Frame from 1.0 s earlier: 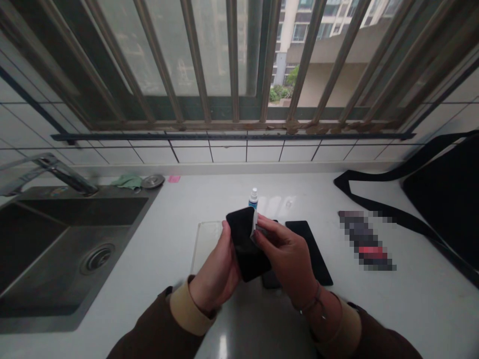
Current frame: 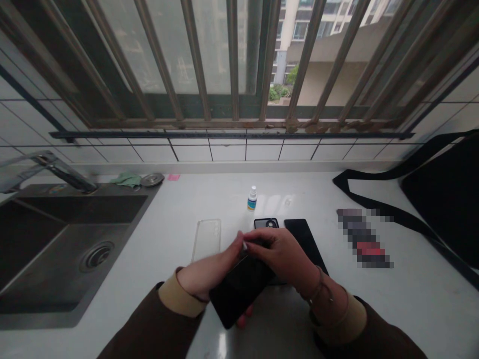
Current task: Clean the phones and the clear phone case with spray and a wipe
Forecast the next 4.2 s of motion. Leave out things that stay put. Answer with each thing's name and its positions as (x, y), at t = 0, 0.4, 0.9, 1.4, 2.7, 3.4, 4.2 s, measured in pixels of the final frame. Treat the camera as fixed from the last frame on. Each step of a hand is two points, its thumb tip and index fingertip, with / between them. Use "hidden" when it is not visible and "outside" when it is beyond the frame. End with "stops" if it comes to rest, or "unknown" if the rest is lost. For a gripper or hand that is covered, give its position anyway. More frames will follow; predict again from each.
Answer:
lilac smartphone: (241, 288) (253, 230) (248, 243) (248, 294) (231, 237) (232, 235) (237, 239)
gray cleaning wipe: (245, 246) (262, 212) (258, 222) (246, 238) (222, 262) (228, 232) (230, 235)
left hand: (248, 236)/(268, 273) (220, 210)/(248, 225) (245, 230)/(251, 224) (262, 265)/(250, 280) (214, 215)/(250, 226) (216, 213)/(241, 210) (224, 214)/(244, 209)
right hand: (245, 245)/(239, 241) (264, 216)/(261, 214) (258, 222)/(256, 221) (247, 238)/(245, 237) (235, 295)/(219, 270) (230, 303)/(226, 237) (239, 272)/(234, 232)

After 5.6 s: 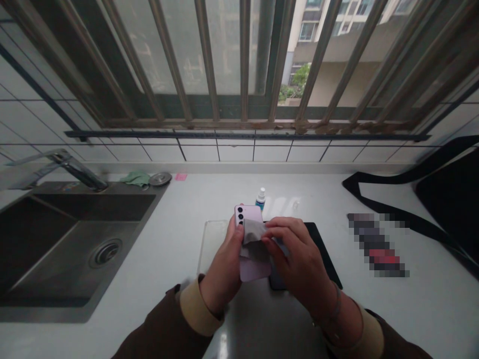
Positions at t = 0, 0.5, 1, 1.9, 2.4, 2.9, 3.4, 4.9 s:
lilac smartphone: hidden hidden (250, 242) (245, 239) (250, 240) (251, 241) (247, 238) (242, 236)
gray cleaning wipe: (254, 237) (252, 240) (245, 242) (247, 243) (250, 237) (253, 235) (249, 239) (239, 241)
right hand: (267, 238)/(265, 238) (258, 250)/(253, 245) (255, 254)/(250, 249) (254, 253)/(251, 252) (261, 241)/(258, 243) (263, 241)/(262, 243) (259, 253)/(254, 252) (240, 297)/(232, 248)

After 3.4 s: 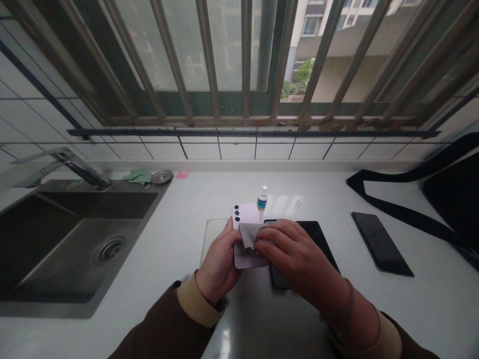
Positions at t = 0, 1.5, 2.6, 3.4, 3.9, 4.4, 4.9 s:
lilac smartphone: (249, 236) (244, 234) (262, 250) (256, 242) (245, 245) (230, 237) (240, 251)
gray cleaning wipe: (251, 237) (240, 239) (272, 215) (278, 219) (245, 241) (239, 244) (286, 214)
left hand: (251, 238)/(252, 217) (233, 215)/(255, 215) (250, 223)/(264, 220) (244, 217)/(247, 211) (239, 219)/(253, 215) (218, 207)/(233, 202) (235, 213)/(255, 217)
right hand: (261, 252)/(256, 251) (241, 296)/(234, 246) (280, 221)/(271, 213) (271, 224)/(265, 231) (258, 258)/(237, 245) (262, 249)/(246, 247) (292, 216)/(289, 235)

